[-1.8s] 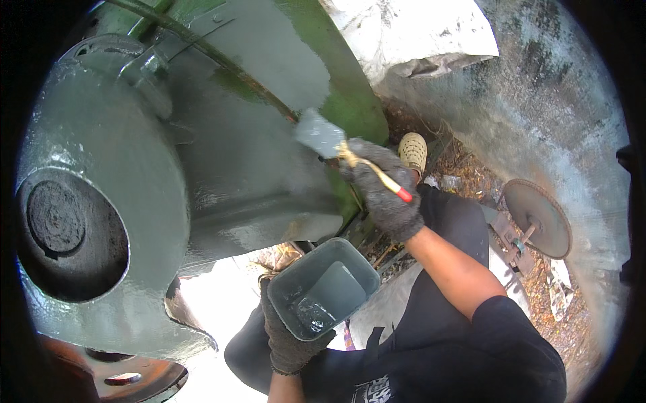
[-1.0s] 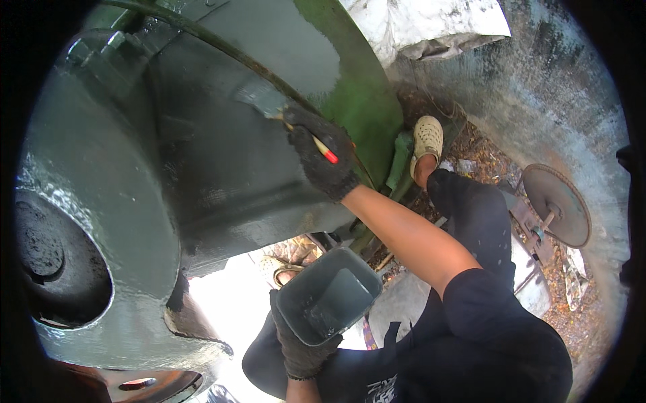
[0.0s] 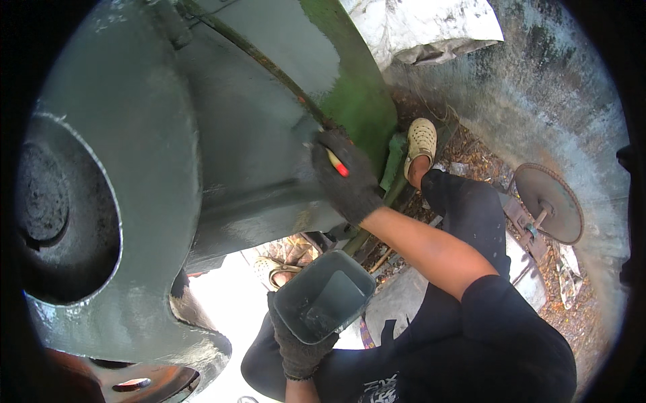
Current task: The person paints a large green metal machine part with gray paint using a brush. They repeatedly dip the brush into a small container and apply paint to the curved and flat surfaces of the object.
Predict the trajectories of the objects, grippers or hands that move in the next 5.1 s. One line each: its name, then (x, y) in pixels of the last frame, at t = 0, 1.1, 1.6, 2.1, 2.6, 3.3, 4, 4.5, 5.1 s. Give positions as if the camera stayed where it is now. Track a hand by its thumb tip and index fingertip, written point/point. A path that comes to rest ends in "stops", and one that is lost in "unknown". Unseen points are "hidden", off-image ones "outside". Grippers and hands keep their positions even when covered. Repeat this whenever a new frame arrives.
paintbrush with red-tipped wooden handle: (321, 146) (292, 117) (309, 127) (376, 123) (317, 64) (366, 108) (382, 127) (352, 61) (368, 103)
left hand: (338, 326)/(291, 290) (337, 328)/(294, 294) (333, 328)/(298, 296) (336, 326)/(289, 293) (337, 327)/(283, 289) (341, 327)/(286, 285) (340, 325)/(284, 285) (343, 319)/(298, 280) (341, 324)/(297, 278)
right hand: (317, 149)/(318, 139) (288, 123)/(289, 111) (304, 147)/(300, 131) (381, 131)/(368, 123) (331, 62)/(317, 62) (366, 98)/(369, 105) (378, 124)/(376, 120) (366, 75)/(353, 68) (364, 103)/(364, 98)

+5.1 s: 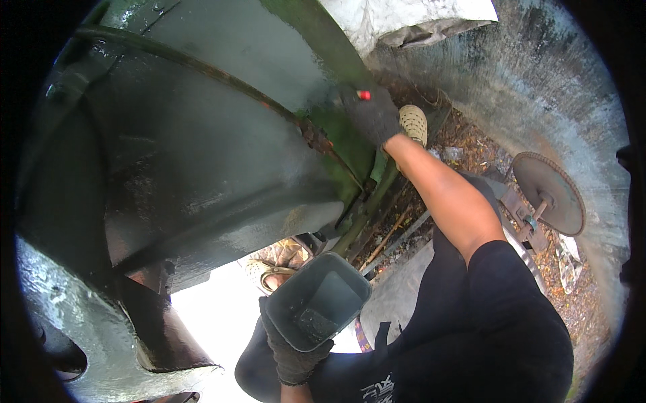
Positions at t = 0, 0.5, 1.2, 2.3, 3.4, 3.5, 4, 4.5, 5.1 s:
paintbrush with red-tipped wooden handle: (348, 96) (340, 99) (338, 88) (323, 71) (275, 30) outside (374, 128) (443, 172) (406, 187)
gray plastic paint container: (318, 301) (319, 300) (321, 299) (323, 300) (323, 297) (324, 297) (321, 298) (329, 292) (363, 285)
left hand: (331, 334)/(283, 291) (332, 332)/(279, 289) (336, 329)/(281, 289) (336, 334)/(273, 290) (336, 325)/(277, 286) (337, 326)/(277, 286) (335, 327)/(278, 294) (347, 326)/(276, 279) (370, 349)/(311, 278)
right hand: (344, 96)/(344, 90) (347, 101)/(341, 94) (326, 83)/(327, 83) (311, 79)/(315, 78) (277, 29)/(276, 37) outside (377, 124)/(373, 123) (464, 176)/(446, 165) (436, 187)/(410, 179)

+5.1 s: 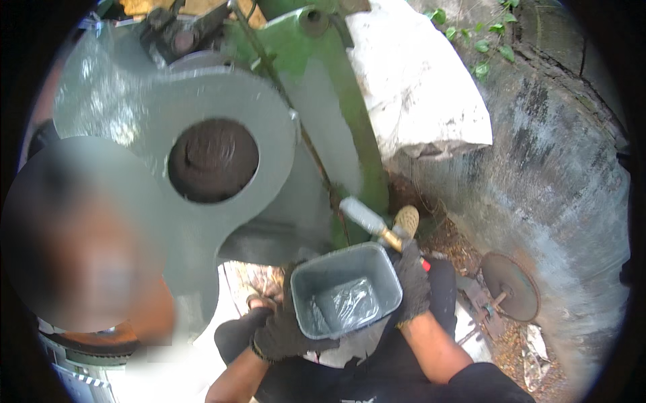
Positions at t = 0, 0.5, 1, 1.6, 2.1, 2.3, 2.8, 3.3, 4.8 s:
paintbrush with red-tipped wooden handle: (388, 236) (395, 226) (352, 274) (346, 284) (385, 252) (399, 233) (365, 61) (398, 140) (386, 161)
gray plastic paint container: (345, 291) (349, 294) (329, 292) (329, 291) (327, 280) (336, 279) (344, 269) (322, 286) (320, 287)
left hand: (337, 341)/(311, 279) (347, 338)/(310, 271) (339, 317)/(309, 270) (335, 316)/(302, 266) (341, 315)/(312, 260) (342, 313)/(299, 257) (344, 308)/(297, 251) (323, 325)/(276, 273) (323, 327)/(275, 270)
right hand: (405, 237)/(391, 233) (430, 229)/(415, 216) (352, 279)/(349, 268) (349, 293)/(329, 279) (399, 244)/(395, 237) (414, 224)/(406, 219) (373, 70)/(365, 64) (402, 136)/(397, 134) (387, 157)/(382, 154)

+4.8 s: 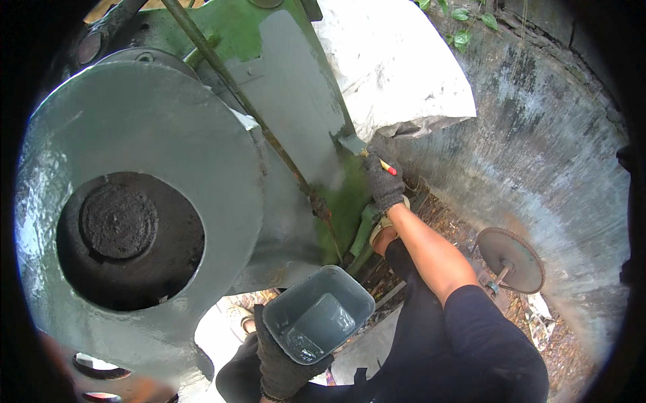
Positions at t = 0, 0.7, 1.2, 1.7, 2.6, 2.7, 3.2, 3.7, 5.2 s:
paintbrush with red-tipped wooden handle: (366, 154) (325, 97) (361, 140) (343, 71) (336, 66) (353, 101) (357, 114) (356, 107) (427, 161)
gray plastic paint container: (318, 314) (317, 316) (326, 312) (321, 313) (317, 315) (322, 313) (317, 317) (311, 316) (293, 317)
left hand: (331, 356)/(264, 304) (334, 354)/(264, 304) (335, 351)/(276, 300) (332, 352)/(268, 301) (331, 354)/(266, 303) (333, 354)/(269, 303) (333, 357)/(264, 303) (327, 355)/(252, 302) (308, 341)/(254, 298)
right hand: (368, 149)/(361, 147) (337, 96)/(329, 88) (353, 135)/(351, 143) (348, 73)/(343, 65) (348, 66)/(339, 63) (356, 103)/(349, 96) (351, 114)/(351, 117) (386, 88)/(369, 103) (446, 157)/(430, 149)

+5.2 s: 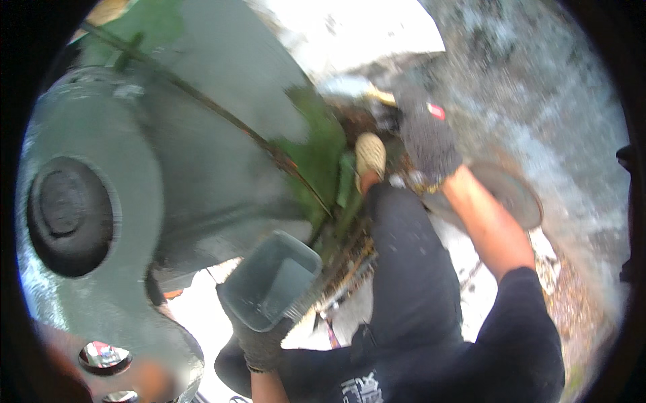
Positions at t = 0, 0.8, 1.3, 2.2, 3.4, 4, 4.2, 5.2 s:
paintbrush with red-tipped wooden handle: (376, 95) (336, 104) (261, 11) (256, 53) (321, 157) (293, 91) (341, 145) (343, 147)
gray plastic paint container: (271, 281) (286, 277) (282, 280) (284, 288) (288, 286) (286, 288) (290, 279) (290, 283)
left hand: (290, 303)/(230, 270) (307, 307)/(250, 275) (303, 313)/(249, 282) (303, 317)/(245, 284) (305, 320)/(247, 285) (303, 319)/(246, 285) (312, 315)/(255, 275) (306, 318)/(250, 284)
right hand: (395, 87)/(378, 82) (341, 100)/(330, 99) (260, 13)/(254, 7) (265, 60)/(257, 60) (329, 152)/(322, 143) (300, 94)/(292, 88) (339, 142)/(339, 140) (345, 145)/(342, 144)

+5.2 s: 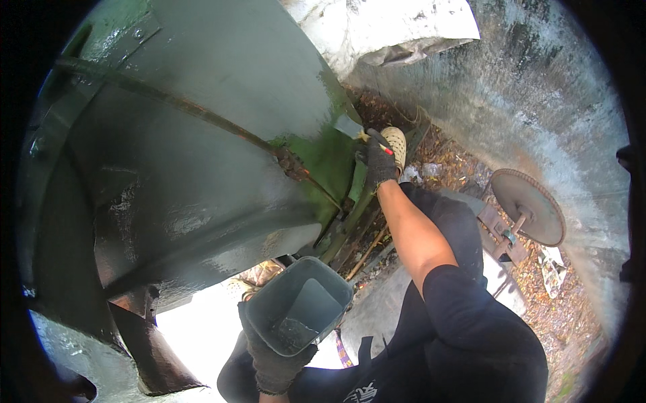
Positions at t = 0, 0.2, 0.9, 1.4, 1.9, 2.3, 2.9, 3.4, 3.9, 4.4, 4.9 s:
paintbrush with red-tipped wooden handle: (365, 138) (360, 121) (361, 116) (354, 81) (361, 98) (382, 119) (349, 64) (359, 124) (330, 81) (331, 154) (325, 105)
left hand: (314, 344)/(253, 305) (315, 344)/(253, 303) (317, 339)/(256, 299) (318, 341)/(257, 301) (312, 340)/(256, 301) (312, 335)/(262, 299) (314, 338)/(264, 300) (312, 339)/(263, 301) (322, 338)/(265, 295) (317, 341)/(258, 300) (319, 341)/(260, 296)
right hand: (368, 136)/(363, 134) (352, 119)/(355, 117) (365, 123)/(364, 114) (343, 81)/(345, 85) (368, 104)/(365, 95) (386, 113)/(381, 113) (366, 66)/(358, 62) (353, 120)/(354, 119) (332, 98)/(328, 89) (316, 154)/(317, 150) (337, 114)/(327, 104)

